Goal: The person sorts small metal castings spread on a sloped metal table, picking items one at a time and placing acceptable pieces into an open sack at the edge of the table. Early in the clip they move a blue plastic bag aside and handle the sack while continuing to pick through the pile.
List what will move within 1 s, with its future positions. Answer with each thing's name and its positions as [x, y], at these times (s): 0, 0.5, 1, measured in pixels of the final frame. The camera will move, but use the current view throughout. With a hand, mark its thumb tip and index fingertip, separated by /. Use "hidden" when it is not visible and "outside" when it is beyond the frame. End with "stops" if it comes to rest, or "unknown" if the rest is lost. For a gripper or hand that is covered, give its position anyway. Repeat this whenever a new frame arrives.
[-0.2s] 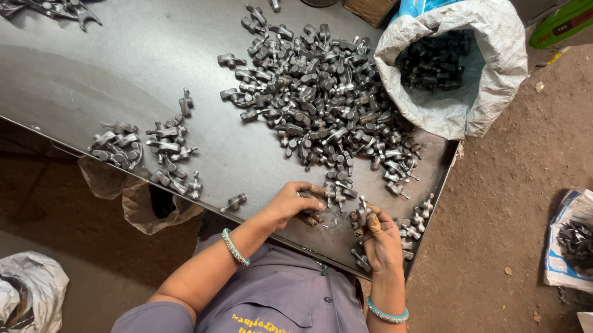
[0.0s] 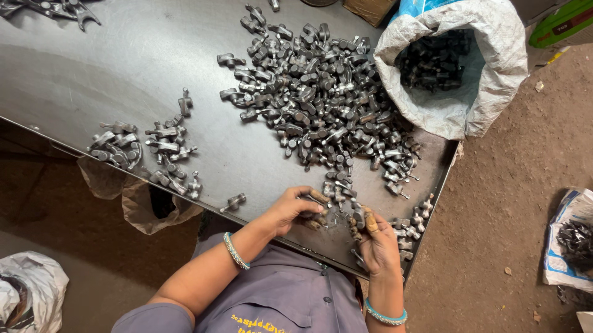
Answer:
small metal casting: [347, 191] [349, 193] [366, 208]
left hand: [322, 207]/[325, 200] [319, 193]/[329, 201] [314, 206]/[336, 202]
right hand: [368, 217]/[360, 208] [349, 201]/[360, 190] [368, 217]/[366, 203]

